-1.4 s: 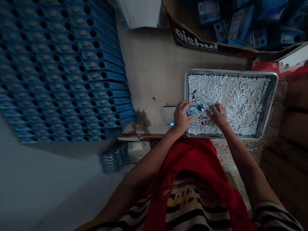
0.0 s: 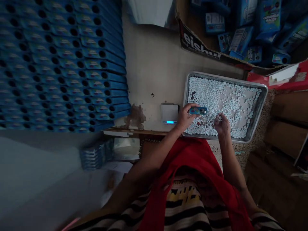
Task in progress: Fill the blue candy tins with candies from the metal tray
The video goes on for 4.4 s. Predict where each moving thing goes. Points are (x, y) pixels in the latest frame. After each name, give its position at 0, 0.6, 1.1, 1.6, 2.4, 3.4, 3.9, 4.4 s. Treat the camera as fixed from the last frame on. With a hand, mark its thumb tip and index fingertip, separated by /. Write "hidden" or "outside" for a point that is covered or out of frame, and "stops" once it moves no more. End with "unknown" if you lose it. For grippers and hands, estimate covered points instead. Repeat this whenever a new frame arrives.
blue candy tin: (197, 111) (163, 114) (161, 109) (161, 109) (161, 109) (179, 113) (180, 116) (162, 116)
handful of small white candies: (215, 114) (214, 115) (197, 112) (180, 108) hidden hidden hidden hidden
left hand: (198, 114)/(198, 108) (160, 119)/(164, 110) (146, 127)/(142, 119) (149, 133)/(146, 126) (158, 114)/(150, 101) (179, 118)/(186, 115) (178, 118)/(182, 115) (163, 119)/(161, 112)

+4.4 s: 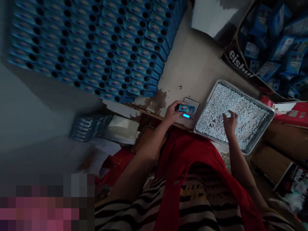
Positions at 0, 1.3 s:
left hand: (186, 111)/(185, 105) (171, 113)/(166, 104)
right hand: (224, 114)/(225, 111) (217, 120)/(220, 119)

